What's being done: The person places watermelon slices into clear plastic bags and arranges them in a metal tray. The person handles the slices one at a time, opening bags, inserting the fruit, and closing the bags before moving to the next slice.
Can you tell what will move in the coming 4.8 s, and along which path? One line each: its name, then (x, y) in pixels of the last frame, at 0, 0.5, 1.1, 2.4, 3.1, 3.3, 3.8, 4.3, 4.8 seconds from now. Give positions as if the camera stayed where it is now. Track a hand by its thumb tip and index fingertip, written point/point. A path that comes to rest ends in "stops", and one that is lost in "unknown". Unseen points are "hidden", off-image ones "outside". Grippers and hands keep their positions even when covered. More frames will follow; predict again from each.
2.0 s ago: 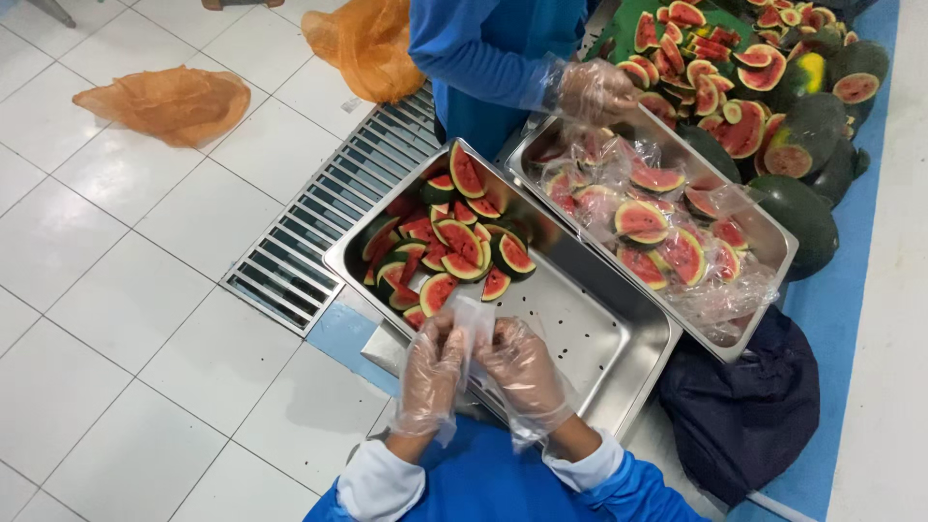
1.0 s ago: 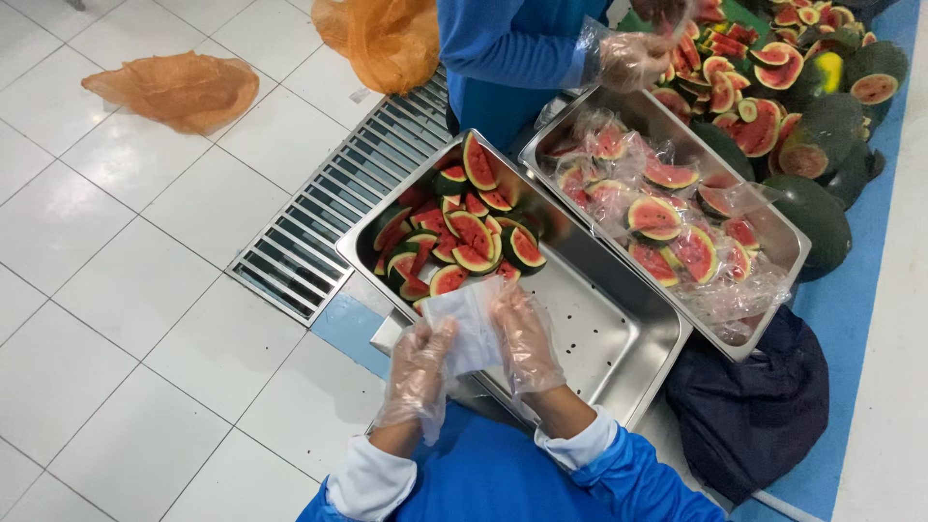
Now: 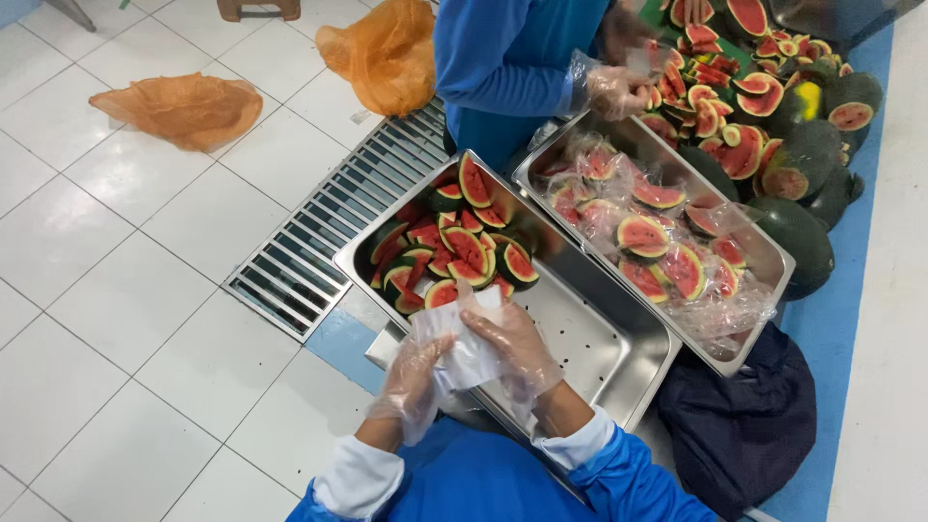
bundle of clear plastic bags: (461, 342) (483, 337) (484, 341) (484, 371) (487, 360) (471, 363) (458, 346) (462, 354) (466, 369)
left hand: (448, 337)/(451, 325) (453, 317)/(456, 320) (466, 322)/(460, 324) (477, 354)/(483, 340) (469, 350)/(484, 306) (464, 332)/(468, 314) (449, 293)/(469, 291) (465, 304)/(472, 287) (460, 323)/(471, 295)
right hand: (466, 319)/(462, 302) (507, 299)/(493, 300) (497, 336)/(512, 321) (480, 358)/(478, 323) (493, 332)/(491, 324) (482, 343)/(480, 328) (485, 376)/(470, 360) (479, 329)/(475, 326) (482, 339)/(477, 338)

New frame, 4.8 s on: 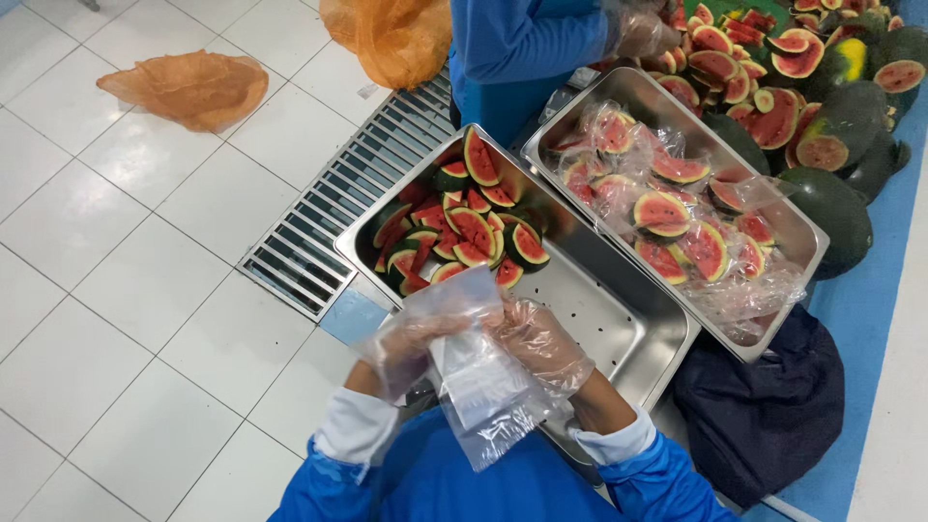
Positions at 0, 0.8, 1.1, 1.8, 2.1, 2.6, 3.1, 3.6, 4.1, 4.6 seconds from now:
bundle of clear plastic bags: (471, 362) (456, 337) (446, 338) (457, 358) (456, 354) (463, 356) (466, 352) (467, 381) (461, 377) (452, 394)
single clear plastic bag: hidden hidden hidden hidden hidden hidden hidden (543, 303) (515, 323) (517, 350)
left hand: (461, 317)/(475, 286) (442, 271)/(469, 268) (426, 277)/(441, 269) (473, 304)/(467, 293) (460, 302)/(452, 284) (475, 309)/(457, 276) (489, 325)/(465, 295) (490, 341)/(480, 330) (457, 294)/(460, 319) (481, 327)/(482, 321)
right hand: (489, 330)/(483, 328) (476, 360)/(465, 352) (481, 361)/(470, 359) (491, 376)/(490, 375) (500, 392)/(485, 347) (479, 306)/(479, 301) (480, 311)/(479, 314) (578, 244)/(575, 250) (506, 298)/(514, 288) (483, 316)/(487, 299)

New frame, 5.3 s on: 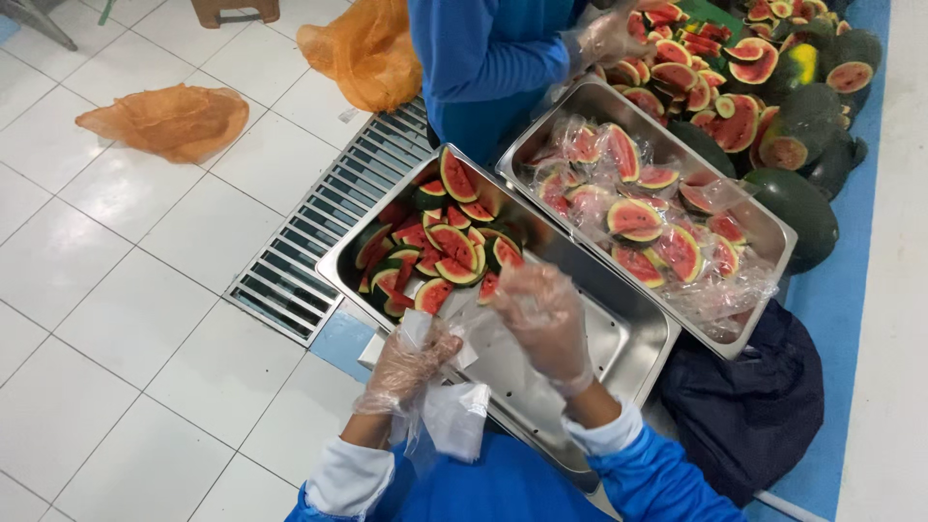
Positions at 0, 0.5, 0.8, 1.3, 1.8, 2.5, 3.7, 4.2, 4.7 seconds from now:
bundle of clear plastic bags: (442, 399) (441, 413) (438, 410) (392, 385) (399, 385) (401, 379) (425, 379) (424, 378) (416, 380)
single clear plastic bag: (481, 322) (470, 372) (469, 377) (425, 317) (424, 320) (427, 318) (460, 345) (463, 349) (459, 354)
watermelon slice: hidden hidden hidden hidden (459, 253) (454, 240) (458, 311) (465, 329) (458, 337)
left hand: (457, 342)/(448, 330) (445, 344)/(439, 337) (446, 339)/(438, 339) (384, 324)/(381, 338) (396, 322)/(393, 329) (396, 320)/(392, 333) (439, 333)/(438, 334) (441, 326)/(440, 323) (442, 324)/(440, 316)
right hand: (486, 308)/(493, 304) (443, 364)/(452, 361) (443, 371)/(448, 368) (473, 249)/(487, 254) (488, 304)/(440, 253) (448, 244)/(464, 246) (457, 328)/(456, 315) (459, 343)/(458, 330) (457, 351)/(450, 338)

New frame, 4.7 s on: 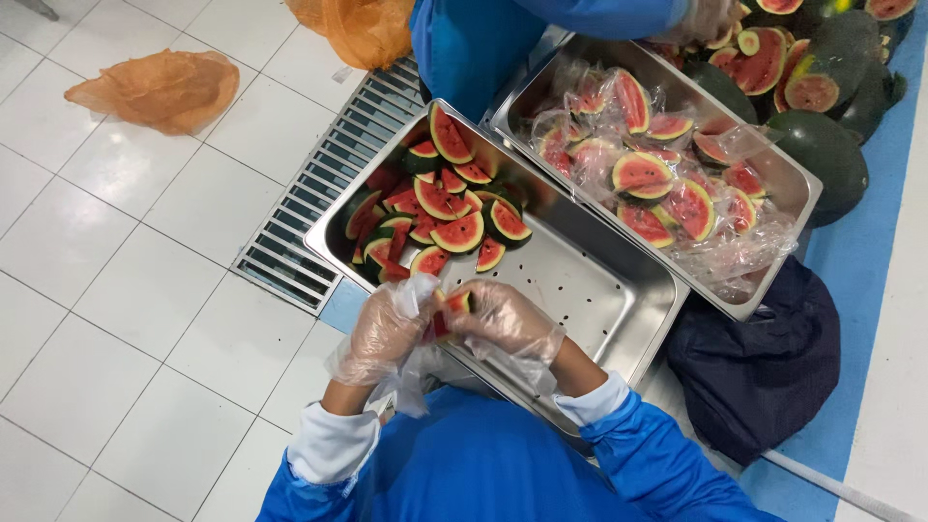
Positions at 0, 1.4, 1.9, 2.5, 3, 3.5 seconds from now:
bundle of clear plastic bags: (410, 355) (437, 345) (427, 335) (442, 358) (434, 345) (436, 340)
single clear plastic bag: (452, 328) (466, 320) (457, 311) (692, 174) (684, 122) (684, 122)
watermelon slice: (452, 310) (466, 318) (452, 311) (691, 174) (677, 137) (677, 137)
left hand: (436, 297)/(434, 289) (461, 309)/(473, 290) (435, 286)/(437, 268) (433, 287)/(441, 287) (424, 298)/(432, 281) (434, 284)/(441, 275)
right hand: (454, 324)/(447, 311) (462, 326)/(456, 302) (479, 316)/(474, 281) (671, 148)/(681, 165) (442, 329)/(453, 325) (431, 335)/(428, 300)

